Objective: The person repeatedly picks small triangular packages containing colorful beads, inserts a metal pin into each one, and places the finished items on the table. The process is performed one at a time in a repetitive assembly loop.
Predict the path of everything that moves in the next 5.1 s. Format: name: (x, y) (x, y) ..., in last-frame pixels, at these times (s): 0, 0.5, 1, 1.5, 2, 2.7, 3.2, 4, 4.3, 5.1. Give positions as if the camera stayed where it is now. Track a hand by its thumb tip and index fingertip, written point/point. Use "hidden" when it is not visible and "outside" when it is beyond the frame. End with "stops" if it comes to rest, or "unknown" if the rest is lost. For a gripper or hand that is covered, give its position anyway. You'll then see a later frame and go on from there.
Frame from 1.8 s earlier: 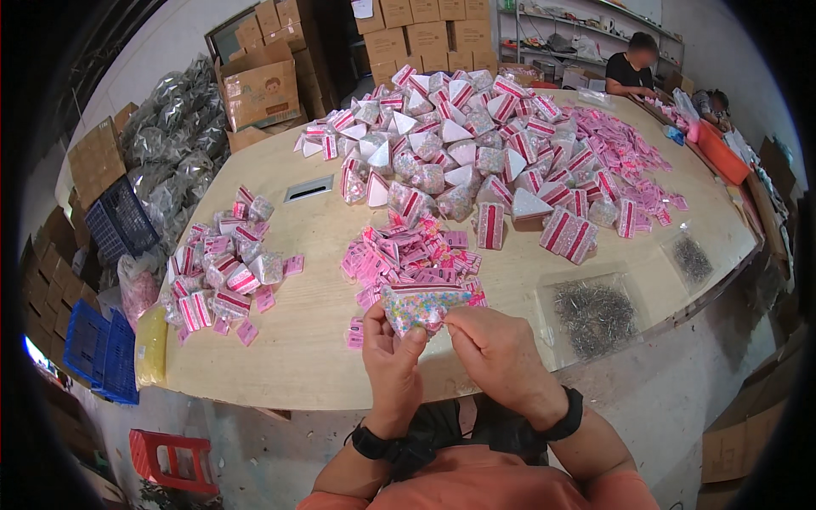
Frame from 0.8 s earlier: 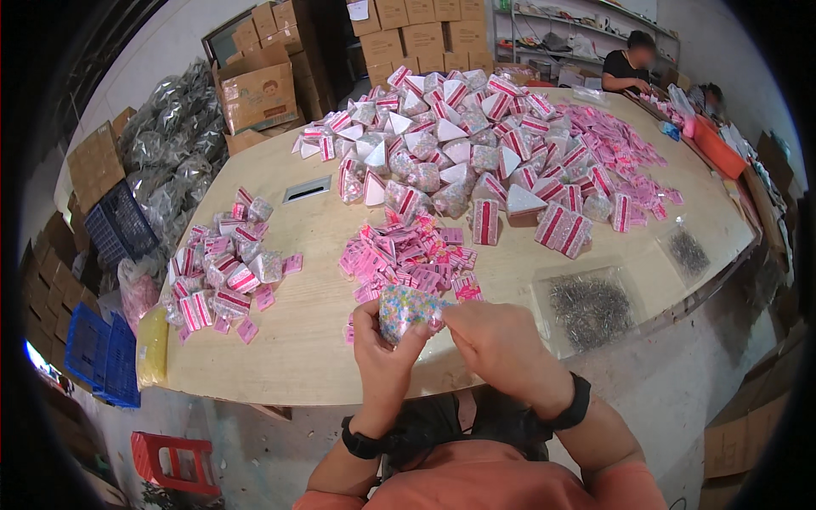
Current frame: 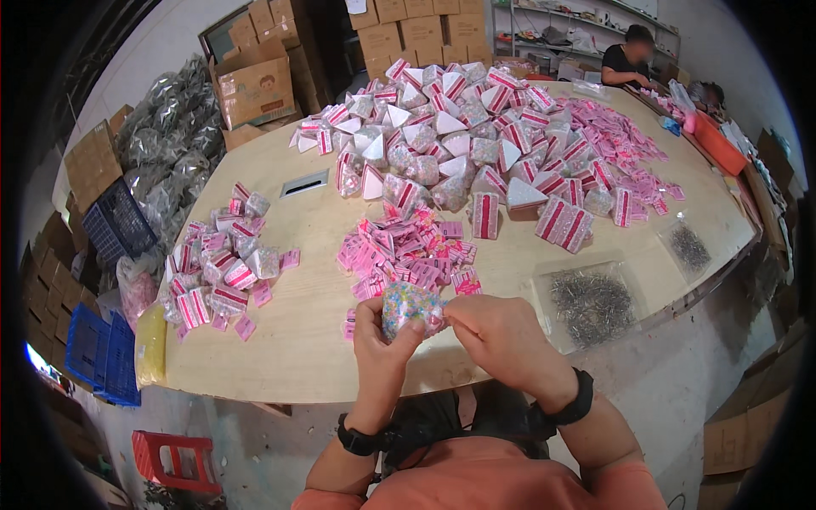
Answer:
triangular bead package with pink stripes: (412, 311) (410, 311) (408, 310) (407, 311) (403, 315) (240, 322) stops
pink paper tag with string: (351, 324) (351, 324) (351, 324) (351, 324) (351, 324) (351, 324) (351, 324) (360, 330) (361, 330) (373, 331)
left hand: (418, 319)/(395, 301) (418, 319)/(393, 303) (421, 322)/(391, 302) (422, 321)/(391, 304) (427, 323)/(397, 304) (236, 323)/(234, 317) (280, 329)/(264, 312) (361, 333)/(346, 307) (351, 323)/(347, 311) (351, 322)/(351, 316)
right hand: (455, 323)/(458, 322) (453, 319)/(453, 319) (455, 322)/(452, 319) (454, 324)/(455, 322) (442, 325)/(434, 292) (516, 343)/(508, 334) (593, 316)/(595, 310) (613, 286)/(608, 290) stops

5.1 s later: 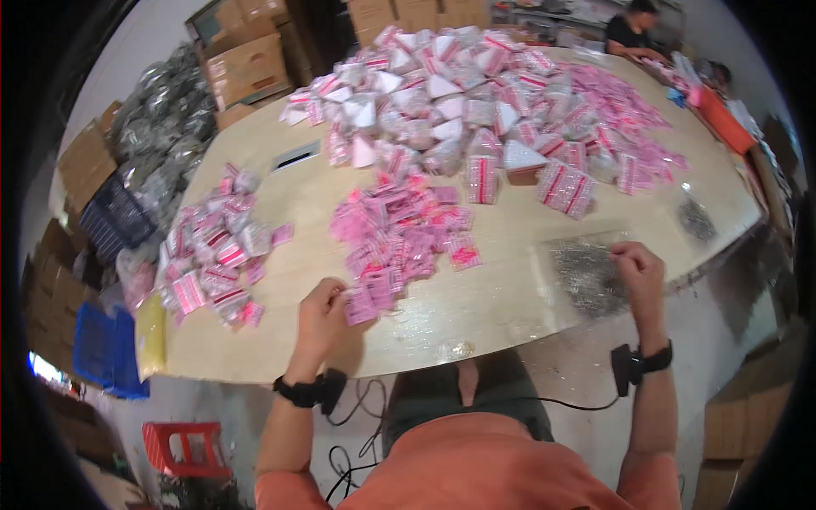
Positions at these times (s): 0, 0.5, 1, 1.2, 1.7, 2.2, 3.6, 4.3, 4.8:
pink paper tag with string: (360, 306) (362, 316) (361, 314) (371, 325) (424, 345) (452, 359) (458, 355) hidden hidden
small metal pin: hidden (605, 259) (599, 257) (599, 267) (471, 312) (445, 323) (439, 322) (445, 333) (447, 328)
left hand: (342, 297)/(341, 291) (340, 316)/(342, 308) (336, 314)/(335, 312) (344, 312)/(345, 311) (403, 305)/(405, 308) (433, 322)/(435, 321) (439, 330)/(432, 319) (444, 334)/(433, 333) (443, 317)/(438, 334)
right hand: (619, 258)/(616, 261) (610, 255)/(607, 261) (610, 259)/(609, 264) (607, 261)/(606, 266) (487, 308)/(486, 313) (459, 319)/(454, 322) (445, 320)/(440, 330) (449, 336)/(442, 322) (453, 338)/(455, 323)

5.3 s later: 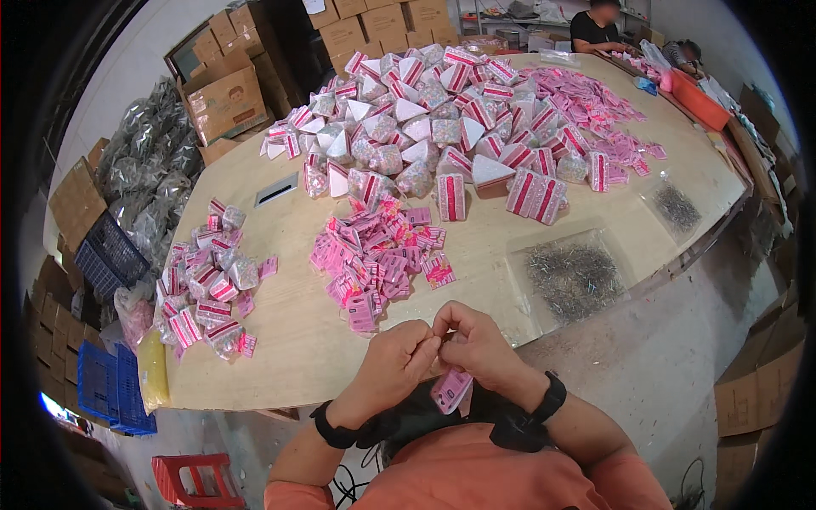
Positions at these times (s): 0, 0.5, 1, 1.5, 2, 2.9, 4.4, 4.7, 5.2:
triangular bead package with pink stripes: (450, 198) (450, 198) (450, 198) (450, 198) (452, 201) (406, 293) (379, 295) (381, 298) (378, 305)
pink paper tag with string: (451, 389) hidden hidden hidden (500, 372) hidden hidden hidden hidden
small metal pin: (440, 337) (430, 336) (433, 338) (447, 327) (458, 331) (445, 316) (420, 319) (422, 321) hidden
left hand: (436, 340)/(425, 348) (425, 333)/(418, 347) (430, 336)/(424, 341) (440, 283)/(431, 292) (441, 204)/(462, 184) (393, 301)/(410, 283) (413, 324)/(370, 281) (411, 326)/(369, 285) (408, 331)/(371, 293)
right hand: (437, 352)/(435, 339) (434, 344)/(438, 336) (440, 345)/(441, 339) (454, 329)/(452, 323) (466, 330)/(459, 333) (456, 326)/(449, 319) (436, 318)/(428, 315) (436, 319)/(427, 316) (429, 324)/(427, 315)

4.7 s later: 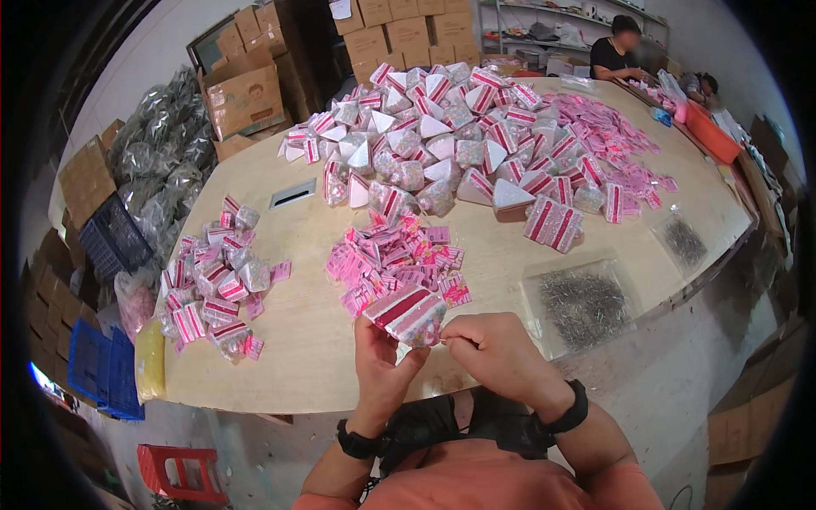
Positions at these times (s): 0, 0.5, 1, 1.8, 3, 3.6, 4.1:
triangular bead package with pink stripes: (408, 315) (407, 320) (378, 338) (196, 353) stops
pink paper tag with string: hidden hidden (436, 383) (218, 356) stops
pink paper tag with string: hidden hidden hidden (364, 302) (363, 309) (378, 321) (393, 334)
left hand: (430, 344)/(390, 300) (424, 347)/(391, 307) (400, 357)/(367, 321) (263, 323)/(243, 304) (366, 319)/(355, 293) (371, 324)/(366, 294) (397, 340)/(390, 307)
right hand: (456, 338)/(446, 335) (447, 343)/(446, 333) (410, 358)/(411, 342) (589, 315)/(590, 306) (596, 296)/(593, 292) (589, 294)/(585, 297) (583, 300)/(584, 299)

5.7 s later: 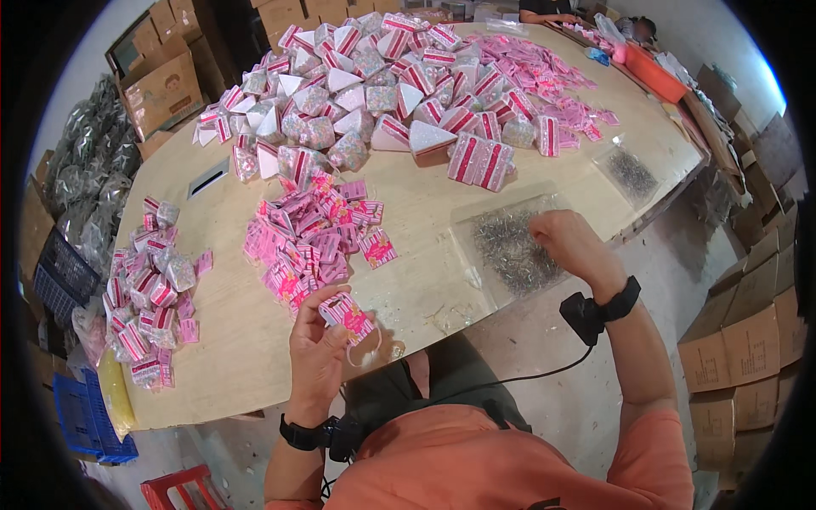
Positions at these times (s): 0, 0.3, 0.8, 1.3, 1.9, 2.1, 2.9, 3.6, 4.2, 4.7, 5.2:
pink paper tag with string: (347, 317) (350, 319) (351, 316) (359, 303) (438, 334) (399, 336) (411, 359) (429, 369) hidden hidden (449, 357)
small metal pin: hidden hidden (524, 230) (416, 328) (405, 311) (400, 316) (389, 327) (396, 346) (387, 325) (380, 325) (404, 303)
left hand: (344, 325)/(336, 290) (348, 327)/(338, 291) (344, 324)/(336, 287) (363, 324)/(339, 268) (384, 327)/(367, 296) (395, 321)/(389, 313) (382, 325)/(377, 303) (389, 359)/(381, 335) (381, 324)/(376, 330) (376, 321)/(372, 331) (322, 179)/(323, 188)
right hand: (542, 237)/(543, 235) (543, 235)/(542, 234) (540, 239)/(533, 233) (425, 323)/(424, 320) (415, 303)/(412, 300) (408, 308)/(406, 306) (396, 320)/(393, 326) (400, 335)/(406, 345) (393, 334)/(388, 321) (389, 331)/(395, 329) (408, 304)/(403, 305)

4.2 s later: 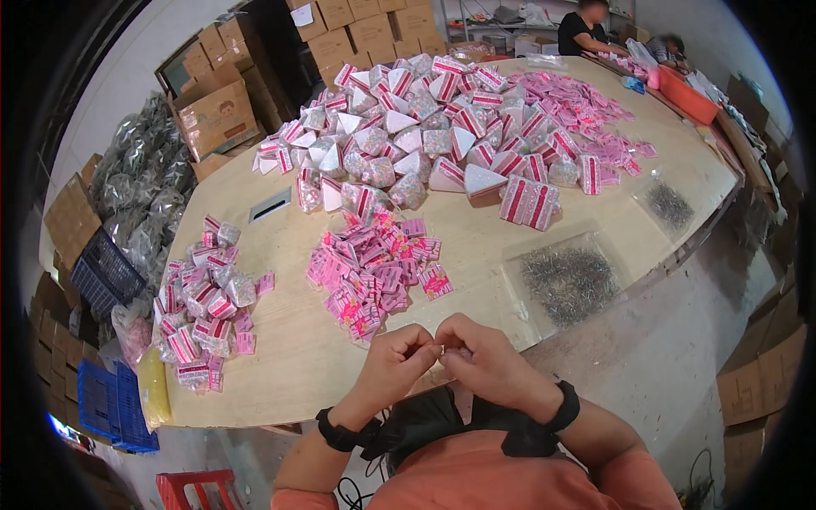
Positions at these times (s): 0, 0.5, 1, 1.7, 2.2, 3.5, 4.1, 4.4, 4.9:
triangular bead package with pink stripes: (408, 191) (408, 191) (408, 191) (410, 185) (396, 264) (378, 318) (384, 317) (385, 312) (408, 313)
small metal pin: (441, 349) (435, 349) (456, 332) (458, 357) (459, 342) (399, 348) hidden hidden hidden
left hand: (436, 348)/(431, 354) (431, 346)/(427, 355) (389, 218)/(389, 226) (400, 205)/(412, 178) (387, 277)/(380, 258) (385, 352)/(362, 308) (397, 349)/(361, 308) (403, 343)/(357, 305) (421, 340)/(378, 301)
right hand: (446, 357)/(442, 346) (443, 355)/(449, 353) (460, 333)/(456, 334) (463, 355)/(456, 354) (465, 343)/(457, 342) (418, 356)/(409, 346) (420, 351)/(413, 343) (424, 346)/(414, 336) (430, 337)/(415, 292)

